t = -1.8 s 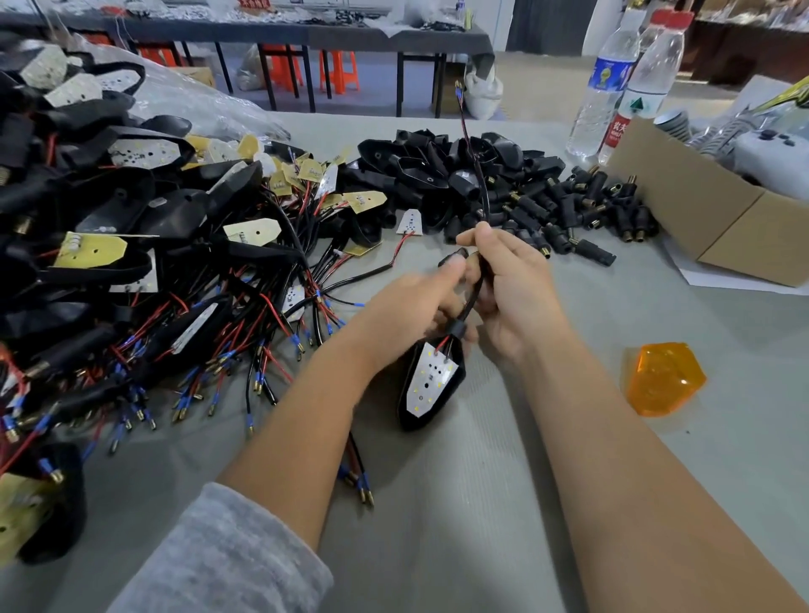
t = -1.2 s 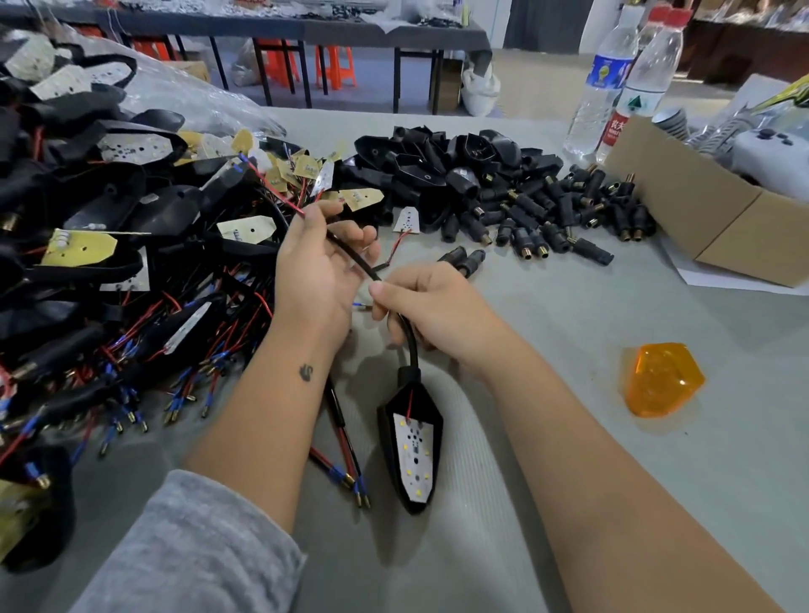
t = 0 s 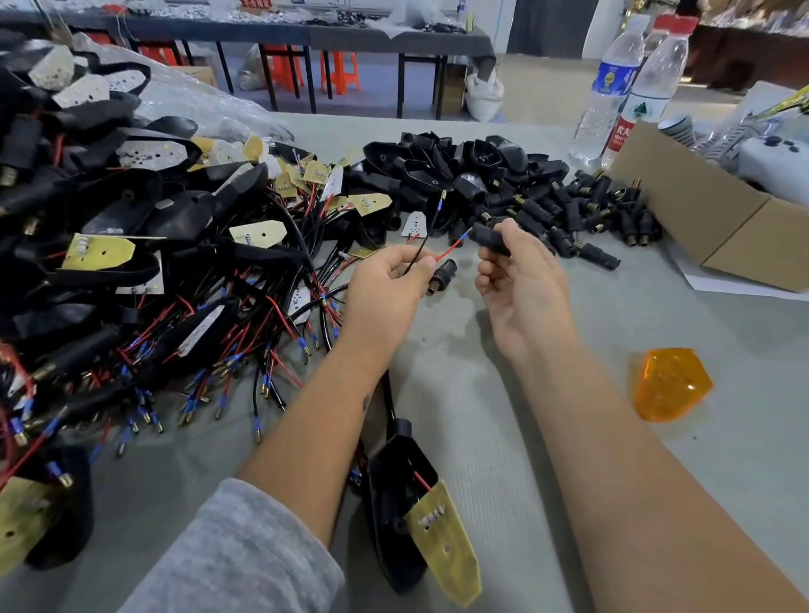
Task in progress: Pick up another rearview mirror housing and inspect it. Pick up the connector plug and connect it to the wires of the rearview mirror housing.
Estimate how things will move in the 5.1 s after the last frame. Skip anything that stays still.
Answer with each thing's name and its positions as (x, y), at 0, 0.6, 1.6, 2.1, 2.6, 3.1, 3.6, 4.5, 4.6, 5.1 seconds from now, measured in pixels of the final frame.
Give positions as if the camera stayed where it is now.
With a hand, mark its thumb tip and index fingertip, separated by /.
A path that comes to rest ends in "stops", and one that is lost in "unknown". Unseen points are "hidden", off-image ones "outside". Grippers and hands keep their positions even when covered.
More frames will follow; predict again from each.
black cylindrical connector plug: (490, 239) (500, 245) (444, 267) (443, 272) (463, 264) (475, 258) (466, 258) (459, 258) stops
left hand: (430, 257)/(440, 260) (438, 254)/(448, 264) (409, 256)/(420, 256) (371, 213)/(383, 184) (391, 239)/(393, 214) (422, 265)/(445, 260) (416, 260)/(420, 262) (426, 266)/(428, 263) (423, 263)/(424, 262) (401, 250)/(409, 247)
right hand: (496, 228)/(490, 232) (497, 226)/(479, 240) (465, 237)/(426, 255) (477, 242)/(446, 258) (499, 238)/(464, 248) (512, 239)/(477, 242) (506, 233)/(469, 240) (496, 230)/(461, 239) (491, 230)/(455, 238) (486, 233)/(456, 236)

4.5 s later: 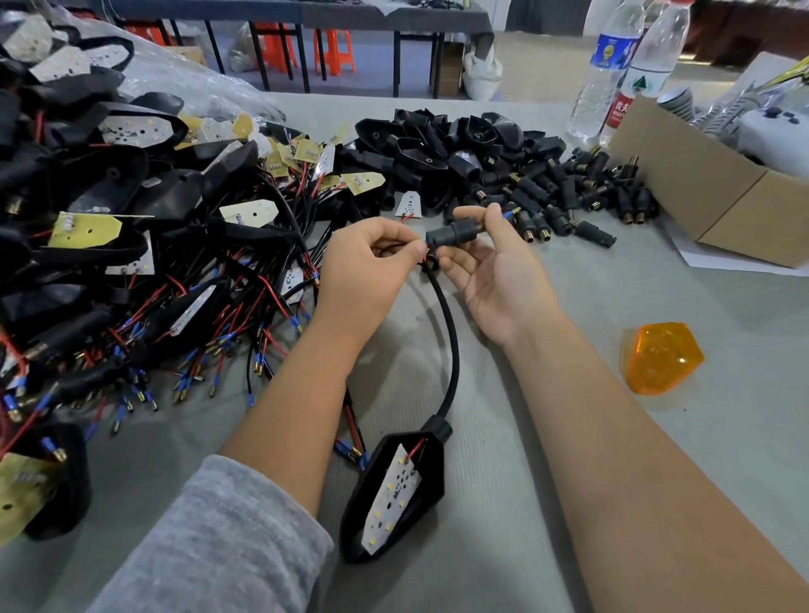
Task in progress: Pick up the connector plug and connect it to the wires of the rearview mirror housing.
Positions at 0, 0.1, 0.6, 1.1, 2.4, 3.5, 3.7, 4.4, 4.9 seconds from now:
black mirror housing with LED board and cable: (394, 493) (396, 494) (399, 495) (401, 487) (399, 488) (397, 490) (397, 491) (412, 493) (387, 461)
black cylindrical connector plug: (451, 234) (446, 232) (446, 231) (435, 233) (435, 232) (439, 233) (456, 231) (456, 241) (468, 241)
left hand: (419, 243)/(420, 240) (415, 241)/(416, 240) (393, 228)/(401, 225) (402, 227)/(406, 223) (406, 228)/(422, 224) (419, 243)/(425, 242) (430, 259)/(435, 262) (430, 255)/(436, 265) (432, 258)/(440, 259)
right hand: (489, 207)/(454, 216) (484, 207)/(447, 215) (479, 210)/(448, 212) (450, 225)/(447, 213) (439, 231)/(442, 218) (449, 214)/(441, 223) (473, 206)/(456, 221) (492, 216)/(464, 217) (512, 217)/(481, 227)

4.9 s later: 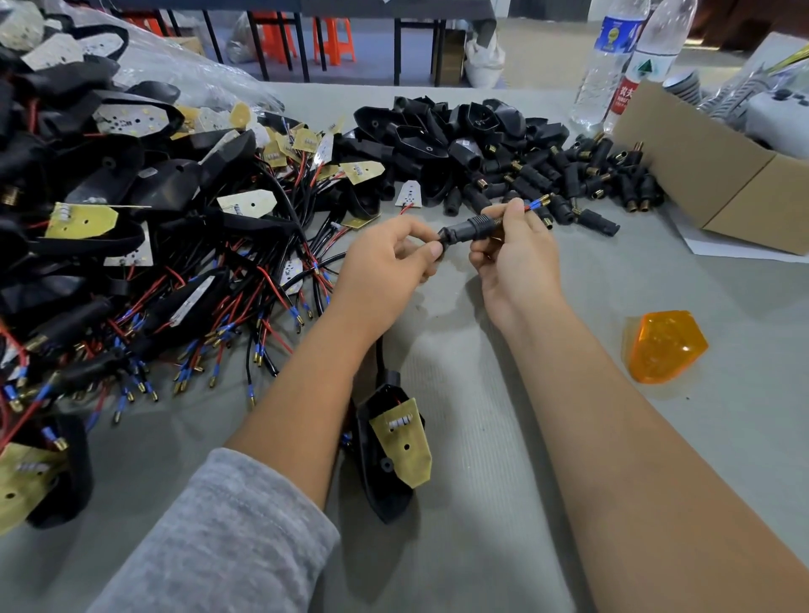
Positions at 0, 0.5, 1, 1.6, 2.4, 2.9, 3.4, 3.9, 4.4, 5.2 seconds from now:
black mirror housing with LED board and cable: (388, 450) (387, 439) (387, 443) (387, 441) (385, 447) (384, 444) (383, 414) (383, 409) (378, 374) (382, 344)
black cylindrical connector plug: (469, 229) (464, 229) (458, 229) (458, 225) (459, 224) (454, 228) (472, 219) (447, 232) (456, 225) (447, 235)
left hand: (433, 247)/(440, 247) (432, 244)/(439, 243) (426, 241)/(432, 244) (426, 244)/(433, 246) (416, 242)/(425, 240) (425, 239)/(426, 241) (420, 248)/(432, 237) (433, 241)/(420, 216) (425, 247)/(434, 257) (434, 248)/(444, 269)
right hand: (514, 205)/(482, 215) (508, 198)/(478, 214) (492, 194)/(464, 212) (487, 190)/(460, 205) (491, 192)/(457, 205) (482, 191)/(446, 215) (478, 199)/(478, 198) (452, 210)/(449, 216) (456, 205)/(456, 214) (449, 206)/(447, 221)

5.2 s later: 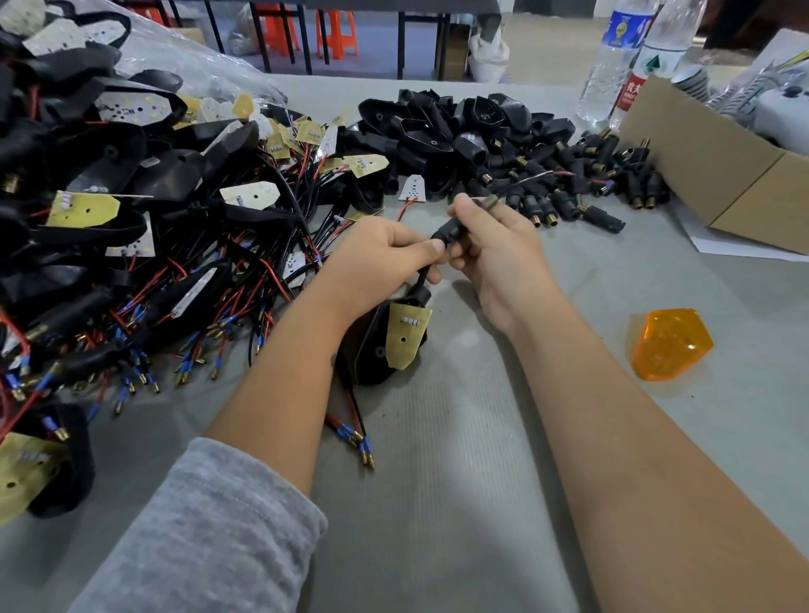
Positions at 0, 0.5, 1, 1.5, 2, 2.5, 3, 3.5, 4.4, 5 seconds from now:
black mirror housing with LED board and cable: (386, 339) (384, 312) (388, 295) (408, 280) (406, 270) (410, 265) (414, 240) (409, 217) (396, 209) (338, 193)
black cylindrical connector plug: (453, 230) (451, 225) (450, 223) (465, 220) (456, 215) (472, 212) (487, 214) (491, 202) (482, 195) (420, 215)
left hand: (439, 242)/(448, 263) (435, 250)/(447, 266) (429, 245)/(443, 250) (441, 234)/(450, 235) (428, 223)/(417, 208) (438, 225)/(420, 201) (416, 260)/(420, 234) (409, 204)/(408, 218) (388, 193)/(397, 204) (328, 167)/(337, 179)
right hand: (455, 200)/(453, 216) (438, 205)/(441, 215) (442, 205)/(439, 209) (465, 196)/(465, 200) (447, 203)/(448, 206) (466, 196)/(465, 205) (491, 195)/(489, 205) (452, 207)/(475, 186) (448, 203)/(462, 190) (449, 240)/(446, 231)

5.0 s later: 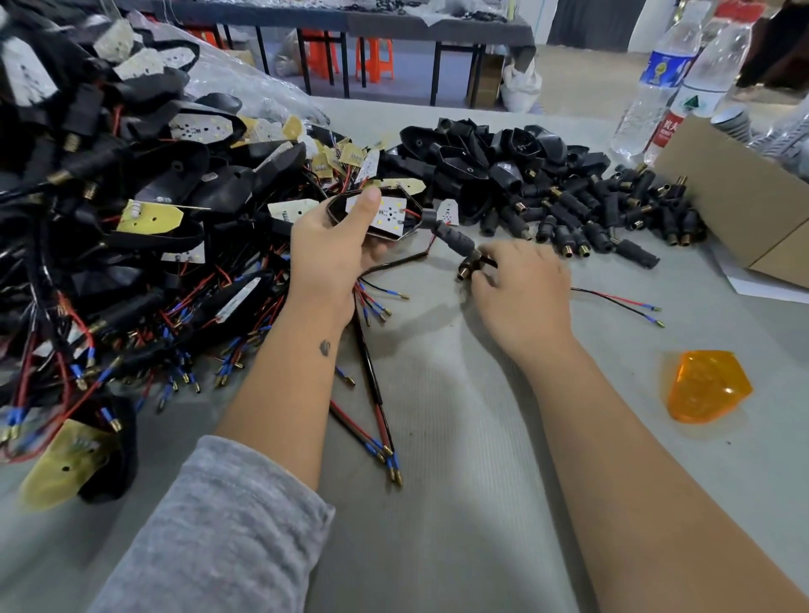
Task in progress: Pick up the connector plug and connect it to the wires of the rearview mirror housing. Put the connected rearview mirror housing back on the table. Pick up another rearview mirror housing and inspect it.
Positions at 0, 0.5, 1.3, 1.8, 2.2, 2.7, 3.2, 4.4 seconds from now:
black mirror housing with LED board and cable: (377, 214) (317, 115) outside (57, 15) (92, 30) stops
black cylindrical connector plug: (455, 239) (407, 172) (10, 8) (24, 41) (34, 65) stops
left hand: (372, 190)/(380, 201) (274, 60)/(291, 91) outside (157, 43)/(167, 66) (373, 217)/(353, 226) (349, 247)/(363, 234) (330, 188)/(333, 144) (325, 210)/(350, 194)
right hand: (482, 265)/(478, 255) (433, 197)/(428, 201) outside (302, 188)/(286, 208) (419, 275)/(406, 289) (425, 272)/(415, 286) (334, 214)/(316, 214) (508, 186)/(492, 177)

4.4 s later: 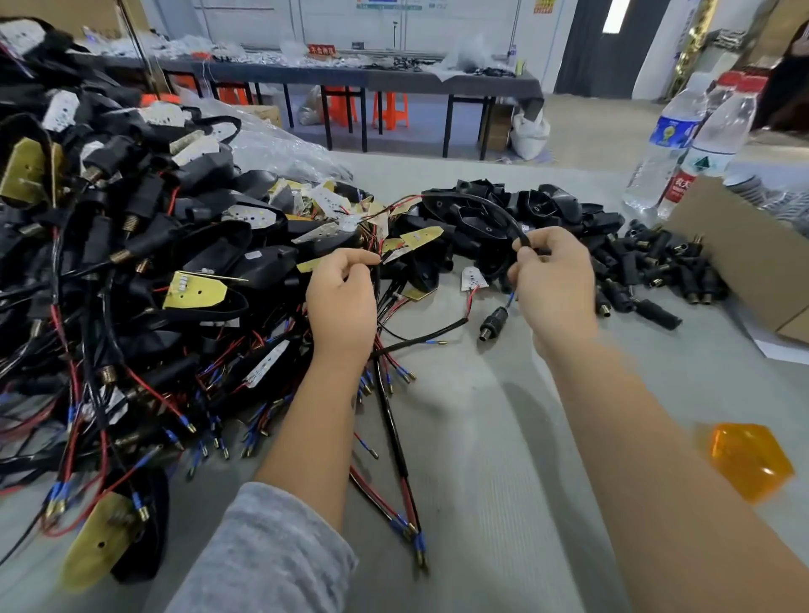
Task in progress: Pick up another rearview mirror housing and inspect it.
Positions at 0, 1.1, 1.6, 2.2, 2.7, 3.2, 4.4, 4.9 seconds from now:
white and yellow LED board with cable: (332, 202) (385, 228) (496, 216) (569, 282) (593, 260) (681, 313) (594, 155) (727, 330)
empty black mirror housing shell: hidden hidden hidden hidden hidden hidden (490, 246) (534, 306)
left hand: (353, 274)/(377, 260) (392, 259)/(416, 262) (476, 307)/(505, 292) (502, 341)/(518, 371) (520, 323)/(525, 333) (509, 316)/(507, 329) (453, 310)/(454, 303) (459, 281)/(486, 280)
right hand: (529, 253)/(514, 247) (468, 405)/(455, 403) (515, 278)/(503, 323) (559, 284)/(565, 307) (550, 289)/(541, 303) (530, 293)/(514, 311) (480, 224)/(482, 250) (566, 264)/(525, 291)

